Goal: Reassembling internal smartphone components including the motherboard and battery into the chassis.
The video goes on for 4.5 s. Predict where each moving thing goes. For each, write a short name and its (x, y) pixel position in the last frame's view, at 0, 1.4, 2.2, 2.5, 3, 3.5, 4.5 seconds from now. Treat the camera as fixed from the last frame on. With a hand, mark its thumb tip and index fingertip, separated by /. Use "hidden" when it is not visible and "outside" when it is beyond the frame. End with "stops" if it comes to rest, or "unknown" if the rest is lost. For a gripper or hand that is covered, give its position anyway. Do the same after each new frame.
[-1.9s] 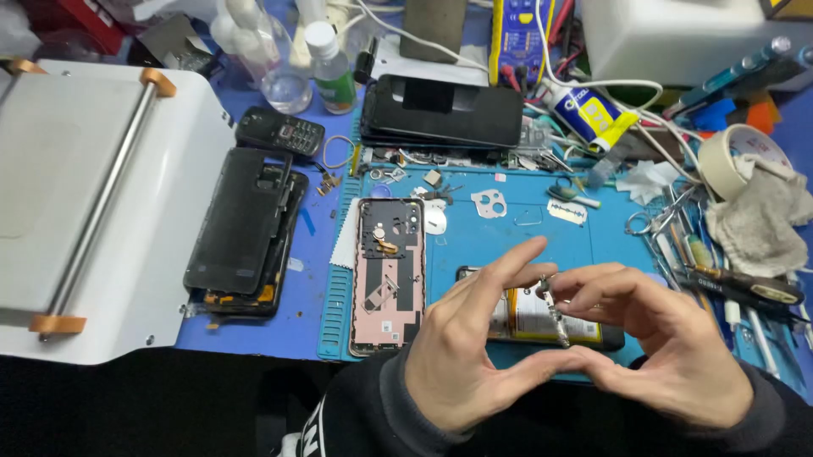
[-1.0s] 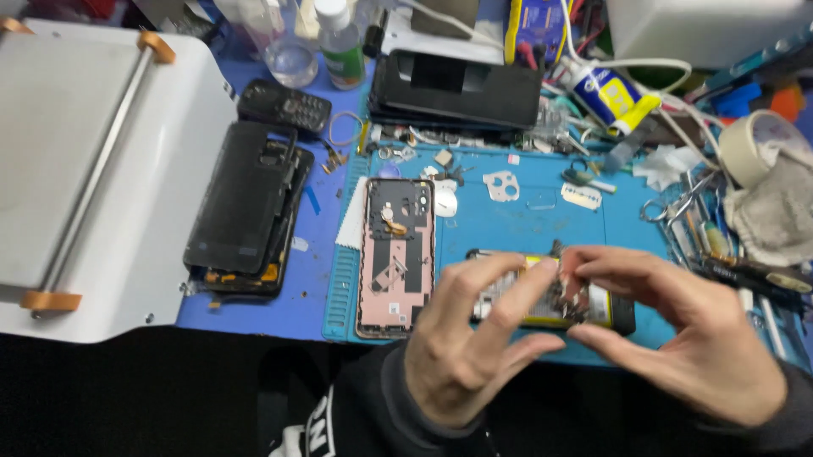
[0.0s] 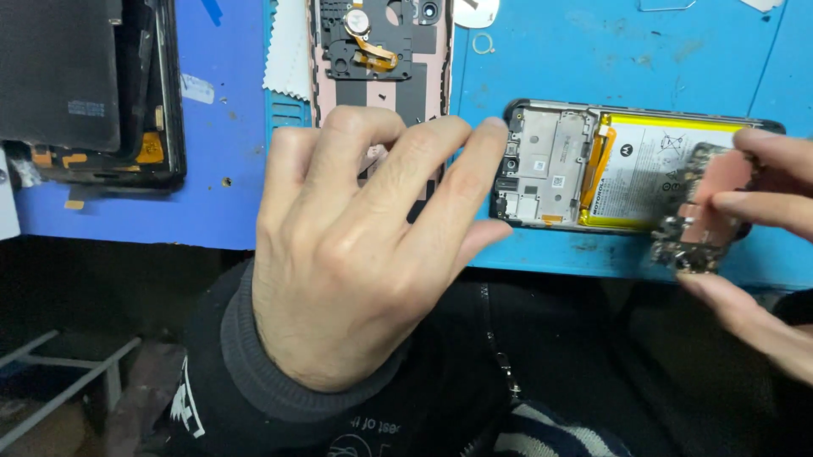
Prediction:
phone motherboard with copper shielding: (705, 207) (647, 184) (480, 155) (474, 147) (516, 171) (518, 187) (554, 170)
left hand: (487, 233)/(491, 122) (499, 264)/(505, 48) (468, 231)/(476, 61) (436, 216)/(426, 61) (446, 218)/(499, 42) (458, 217)/(508, 56) (510, 235)/(566, 67)
right hand: (700, 271)/(730, 184) (638, 258)/(695, 134) (725, 182)/(715, 153) (586, 192)/(570, 137) (587, 171)/(572, 126) (639, 140)/(646, 108) (593, 259)/(578, 234)

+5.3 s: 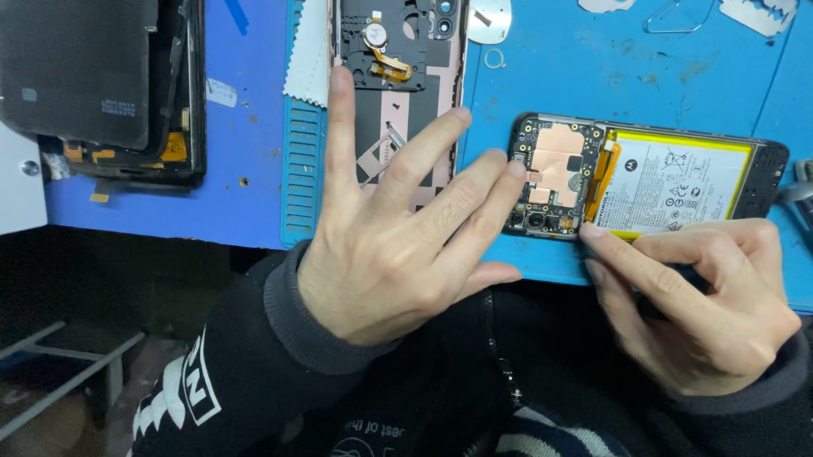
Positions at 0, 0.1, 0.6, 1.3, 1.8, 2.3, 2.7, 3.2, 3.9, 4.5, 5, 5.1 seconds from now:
phone motherboard with copper shielding: (555, 175) (554, 175) (554, 176) (566, 178) (574, 174) (561, 177) (563, 174) (550, 173) (550, 173) (552, 173) (558, 175) (569, 172)
left hand: (498, 281)/(500, 177) (500, 276)/(501, 177) (492, 266)/(471, 182) (542, 303)/(536, 179) (536, 285)/(536, 166) (516, 244)/(523, 110) (508, 244)/(526, 110) (509, 255)/(483, 201) (529, 276)/(494, 203) (529, 263)/(509, 201) (541, 265)/(512, 209) (552, 270)/(530, 211)
right hand: (608, 260)/(596, 233) (610, 265)/(593, 234) (608, 259)/(593, 232) (580, 279)/(589, 220) (598, 259)/(583, 208) (608, 258)/(601, 233) (603, 252)/(593, 228) (620, 230)/(628, 193) (592, 242)/(609, 202) (591, 237)/(583, 200) (572, 262)/(589, 188) (574, 263)/(589, 183)

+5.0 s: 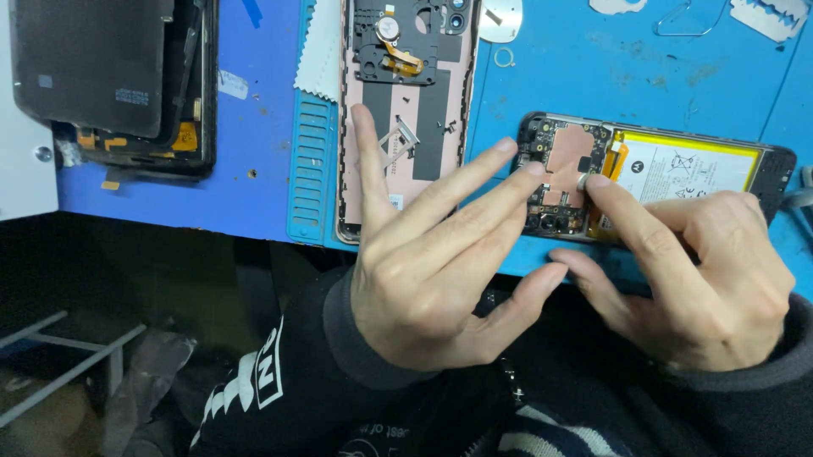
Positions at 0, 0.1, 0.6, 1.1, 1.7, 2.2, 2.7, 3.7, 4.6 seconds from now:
phone motherboard with copper shielding: (565, 175) (577, 173) (566, 179) (567, 180) (564, 179) (568, 181) (568, 181) (585, 182) (586, 175)
left hand: (548, 264)/(520, 208) (559, 269)/(538, 210) (547, 258)/(528, 204) (547, 257)/(513, 210) (537, 267)/(506, 201) (559, 306)/(509, 201) (533, 292)/(505, 201) (563, 290)/(556, 186) (574, 285)/(559, 184)
right hand: (576, 262)/(596, 189) (578, 263)/(595, 184) (582, 255)/(593, 185) (584, 254)/(593, 189) (587, 251)/(591, 187) (592, 252)/(596, 188) (583, 243)/(590, 186) (660, 247)/(644, 200) (614, 241)/(596, 205)

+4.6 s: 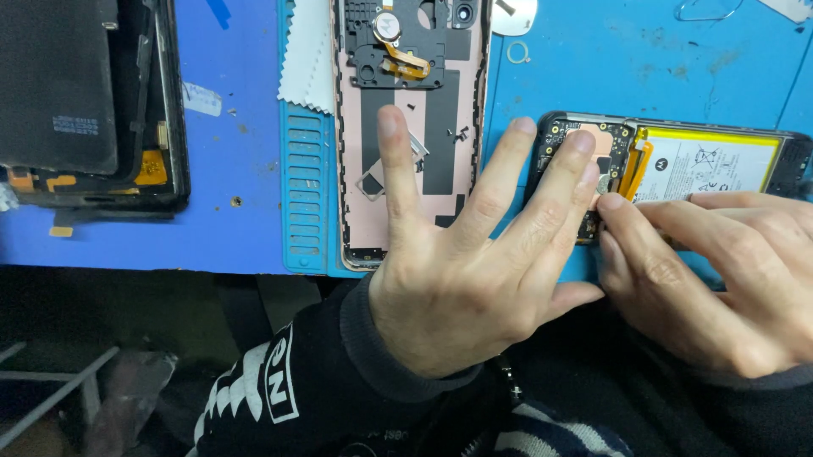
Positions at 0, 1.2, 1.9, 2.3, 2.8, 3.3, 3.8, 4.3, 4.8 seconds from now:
phone motherboard with copper shielding: (597, 171) (602, 176) (613, 177) (609, 177) (604, 178) (598, 177) (599, 179) (593, 185) (600, 187)
left hand: (587, 290)/(566, 181) (584, 266)/(573, 172) (588, 293)/(594, 177) (600, 294)/(595, 174) (596, 309)/(614, 197) (590, 313)/(619, 190) (604, 319)/(614, 206) (614, 342)/(627, 207) (614, 340)/(637, 222)
right hand: (625, 238)/(608, 202) (615, 258)/(626, 203) (639, 281)/(623, 213) (678, 270)/(640, 197) (703, 221)/(695, 195) (682, 209)/(675, 169) (686, 216)/(676, 177) (675, 202)/(659, 173) (670, 207)/(659, 168)

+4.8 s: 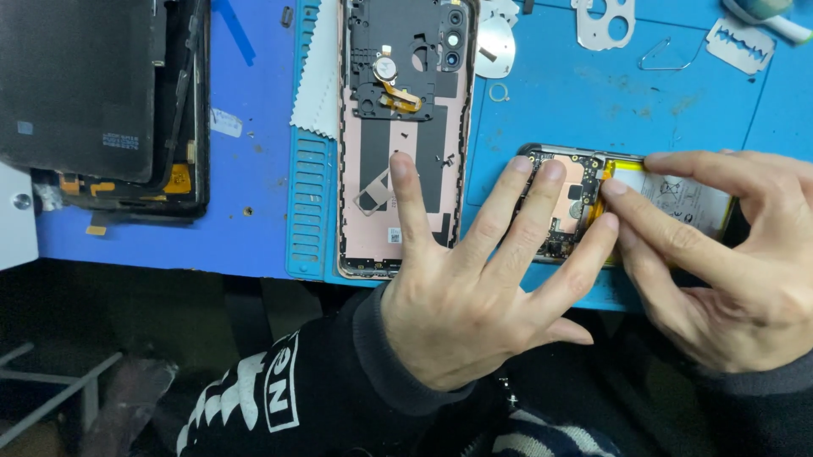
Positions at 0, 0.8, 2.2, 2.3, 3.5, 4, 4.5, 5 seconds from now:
phone motherboard with copper shielding: (567, 201) (567, 201) (570, 203) (569, 204) (569, 207) (582, 189) (590, 211) (588, 213)
left hand: (584, 339)/(595, 229) (587, 347)/(587, 228) (585, 345)/(585, 229) (583, 348)/(590, 226) (584, 337)/(591, 234) (591, 284)/(607, 171) (583, 277)/(615, 149) (580, 280)/(591, 170)
right hand: (631, 220)/(615, 185) (633, 228)/(616, 190) (625, 220)/(604, 182) (616, 223)/(600, 183) (629, 222)/(604, 180) (660, 184)/(641, 153) (651, 205)/(628, 158) (649, 208)/(624, 162)

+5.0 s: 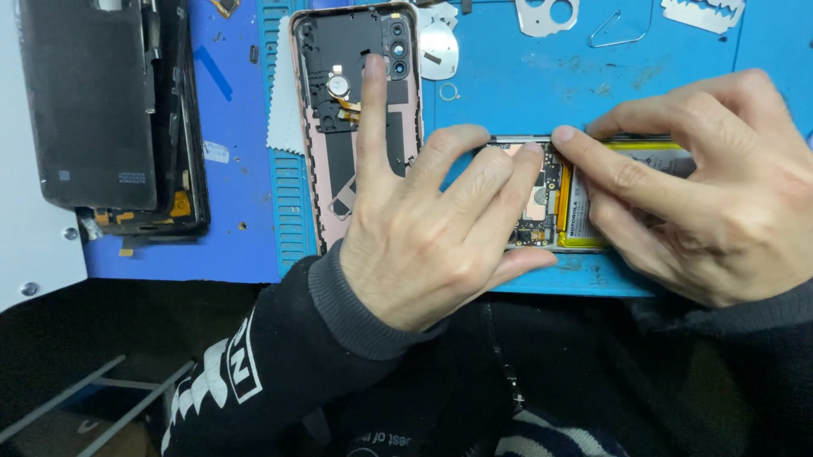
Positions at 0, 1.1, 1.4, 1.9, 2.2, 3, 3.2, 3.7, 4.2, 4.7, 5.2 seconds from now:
phone motherboard with copper shielding: (533, 196) (533, 200) (535, 200) (534, 199) (531, 199) (528, 185) (521, 166) (530, 157) (534, 170) (524, 171) (515, 164)
left hand: (537, 265)/(527, 151) (532, 264)/(522, 151) (534, 264)/(522, 155) (533, 260)/(527, 146) (533, 262)/(521, 148) (511, 259)/(516, 168) (508, 252)/(512, 170) (505, 196)/(490, 173) (451, 215)/(466, 175) (482, 236)/(490, 163) (467, 205)/(478, 170)

